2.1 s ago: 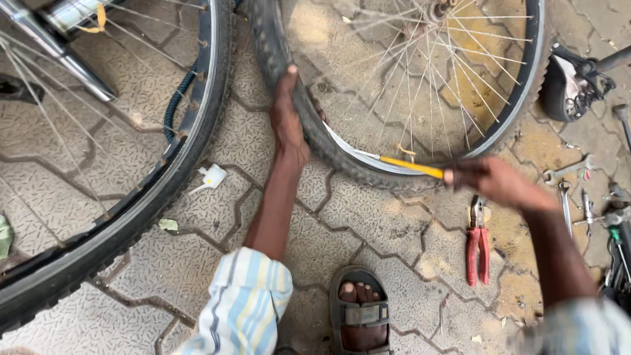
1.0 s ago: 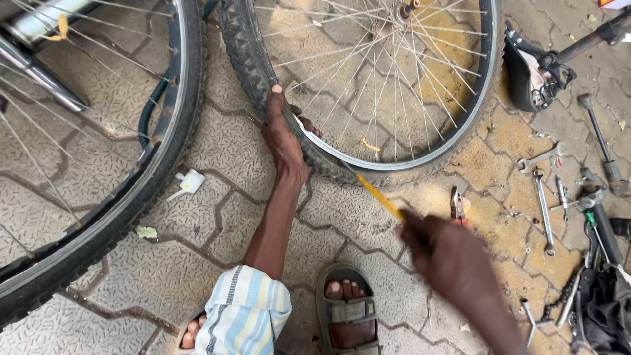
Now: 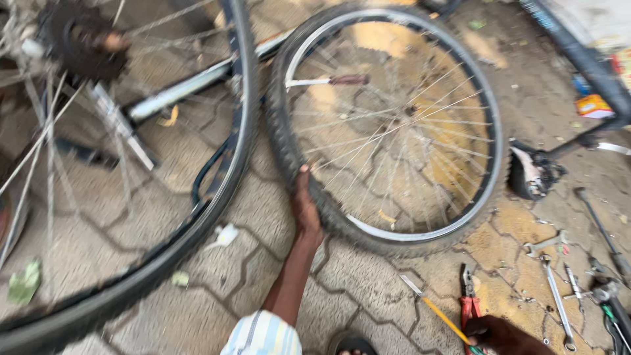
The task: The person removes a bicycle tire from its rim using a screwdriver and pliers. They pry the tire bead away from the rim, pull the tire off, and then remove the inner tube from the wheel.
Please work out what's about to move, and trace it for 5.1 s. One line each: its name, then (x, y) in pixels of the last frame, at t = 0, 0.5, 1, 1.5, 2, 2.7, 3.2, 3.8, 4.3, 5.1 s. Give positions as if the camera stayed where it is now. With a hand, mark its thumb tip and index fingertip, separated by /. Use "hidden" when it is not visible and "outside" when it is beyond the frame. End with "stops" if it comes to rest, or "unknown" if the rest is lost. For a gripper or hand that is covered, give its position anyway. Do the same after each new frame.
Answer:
bicycle wheel with knobby tire: (389, 126) (389, 123) (380, 114) (392, 126) (403, 132) (401, 131) (405, 129) (402, 123) (401, 131) (399, 130)
yellow screwdriver with green handle: (446, 319) (438, 340) stops
flat screwdriver with brown handle: (328, 81) (328, 79) (345, 130) (373, 265) (360, 252) (377, 239) (385, 266) (387, 238) (381, 238) (366, 254)
left hand: (305, 173)/(306, 167) (305, 169)/(306, 167) (302, 163)/(304, 161) (339, 190)/(306, 185) (347, 215)/(342, 203) (326, 177)/(297, 176) (362, 224)/(329, 207) (347, 218)/(342, 204) (343, 208)/(303, 198) (351, 220)/(323, 202)
right hand: (466, 337)/(462, 328) (350, 88)/(360, 48) (348, 139)/(351, 153) (372, 288)/(376, 262) (355, 280)/(364, 251) (388, 240)/(374, 238) (382, 288)/(387, 267) (386, 247)/(384, 228) (386, 241)/(394, 240) (362, 275)/(369, 252)

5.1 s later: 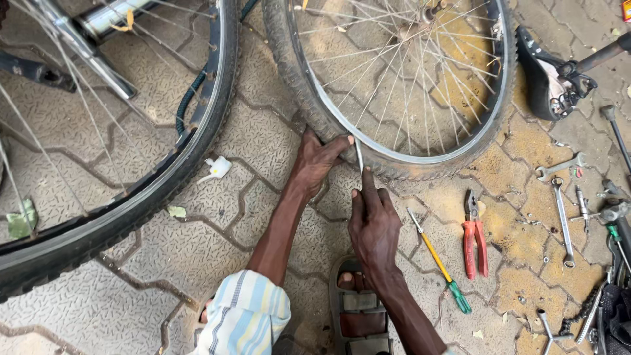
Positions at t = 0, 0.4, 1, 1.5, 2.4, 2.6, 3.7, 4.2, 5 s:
flat screwdriver with brown handle: (363, 175) (395, 133) (386, 195) (361, 169) (393, 200) (379, 192) (393, 192) (362, 185) (388, 146)
left hand: (348, 142)/(321, 128) (349, 148)/(330, 139) (345, 128)/(293, 127) (346, 144)/(340, 142) (321, 113)/(286, 114) (359, 150)/(322, 138) (323, 101)/(290, 101) (346, 145)/(334, 135) (333, 125)/(319, 120)
right hand: (359, 196)/(366, 173) (399, 130)/(396, 128) (383, 207)/(388, 192) (357, 194)/(361, 168) (390, 212)/(397, 196) (376, 214)/(380, 194) (407, 190)/(396, 194) (356, 207)/(363, 183) (393, 141)/(388, 140)

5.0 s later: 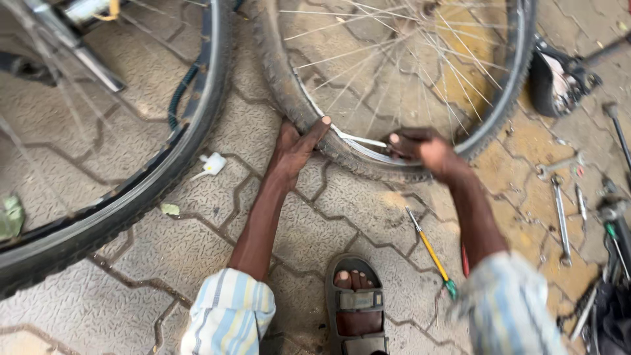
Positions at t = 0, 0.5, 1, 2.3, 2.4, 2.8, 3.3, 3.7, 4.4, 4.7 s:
bicycle wheel with knobby tire: (404, 22) (404, 27) (403, 28) (403, 24) (404, 23) (405, 26) (401, 22) (402, 29) (406, 30) (405, 36)
flat screwdriver with brown handle: (386, 145) (385, 194) (361, 174) (361, 177) (356, 173) (353, 165) (386, 138) (391, 181) (359, 176) (389, 169)
left hand: (330, 123)/(315, 117) (335, 120)/(289, 115) (345, 138)/(330, 119) (337, 132)/(312, 117) (338, 131)/(304, 111) (342, 137)/(292, 123) (336, 137)/(316, 134) (317, 109)/(285, 96) (345, 144)/(309, 126) (343, 156)/(314, 136)
right hand: (392, 140)/(387, 138) (381, 210)/(389, 193) (357, 203)/(366, 178) (358, 203)/(362, 179) (351, 200)/(358, 174) (348, 191)/(357, 165) (389, 135)/(382, 130) (401, 184)/(393, 185) (355, 204)/(362, 180) (384, 189)/(381, 171)

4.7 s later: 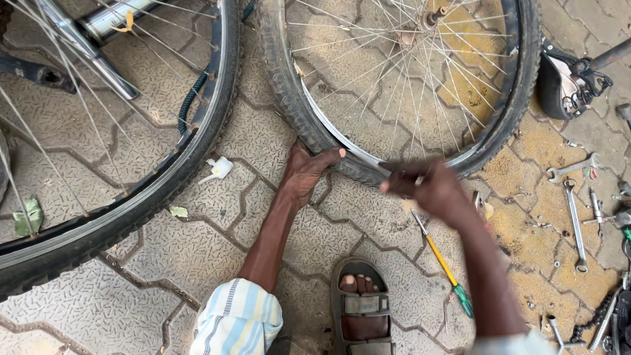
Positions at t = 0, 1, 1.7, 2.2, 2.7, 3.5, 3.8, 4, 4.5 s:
bicycle wheel with knobby tire: (404, 37) (406, 35) (412, 45) (417, 37) (418, 45) (436, 56) (432, 61) (429, 59) (435, 64)
flat screwdriver with brown handle: (392, 171) (399, 233) (400, 241) stops
left hand: (344, 157)/(317, 139) (314, 117)/(286, 116) (333, 103)/(289, 103) (334, 107)/(328, 81) (395, 143)/(384, 142) (402, 108)/(386, 63) (401, 146)/(386, 90) (398, 151)/(378, 106) (415, 160)/(388, 115)
right hand: (386, 190)/(382, 171) (402, 221)/(425, 196) (389, 194)/(402, 159) (378, 191)/(388, 165) (386, 185)/(403, 159) (404, 198)/(423, 170) (413, 207)/(426, 176) (424, 211)/(428, 181) (405, 210)/(411, 186)

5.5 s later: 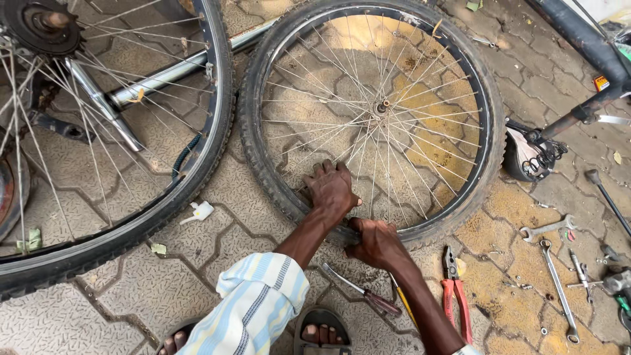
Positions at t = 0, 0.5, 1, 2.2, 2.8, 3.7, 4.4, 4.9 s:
bicycle wheel with knobby tire: (373, 118) (370, 118) (367, 122) (375, 128) (374, 127) (380, 139) (384, 143) (387, 143)
black rubber inner tube: hidden hidden (347, 217) (418, 222) (467, 162) (447, 122) (374, 129) (360, 132)
left hand: (356, 196)/(338, 162) (349, 171)/(339, 159) (312, 146)/(310, 124) (334, 193)/(322, 166) (357, 172)/(335, 127) (335, 207)/(326, 159) (342, 189)/(326, 143) (323, 178)/(318, 145)
right hand: (348, 253)/(351, 236) (345, 243)/(344, 237) (363, 214)/(359, 218) (455, 223)/(472, 220) (453, 199)/(444, 203) (595, 59)/(601, 54) (452, 205)/(453, 201) (430, 177)/(423, 171)

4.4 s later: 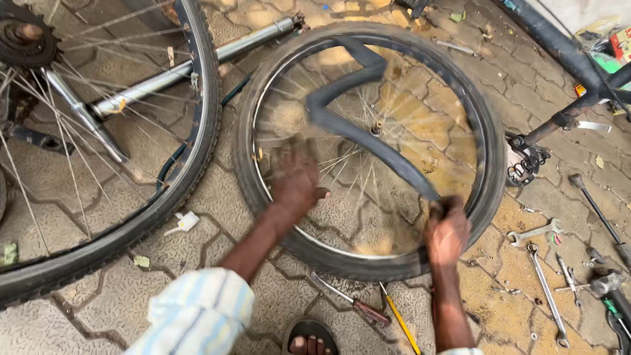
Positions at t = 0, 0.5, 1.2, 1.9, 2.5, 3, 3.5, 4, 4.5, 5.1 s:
bicycle wheel with knobby tire: (370, 148) (373, 148) (367, 147) (370, 141) (370, 143) (368, 146) (367, 146) (365, 143) (362, 142) (360, 139)
black rubber inner tube: (360, 135) (344, 137) (439, 164) (437, 169) (446, 188) stops
left hand: (327, 195)/(310, 149) (310, 185)/(304, 151) (329, 225)/(307, 190) (331, 210)/(312, 165) (334, 228)/(312, 169) (332, 228)/(313, 168) (315, 197)/(315, 160) (320, 220)/(314, 173) (318, 216)/(312, 172) (314, 201)/(311, 167)
right hand: (440, 210)/(440, 205) (415, 181)/(408, 176) (398, 213)/(436, 204) (395, 228)/(402, 237) (425, 215)/(425, 214) (312, 279)/(333, 246) (307, 278)/(330, 256) (316, 271)/(324, 259) (322, 273)/(328, 266) (307, 272)/(318, 254)

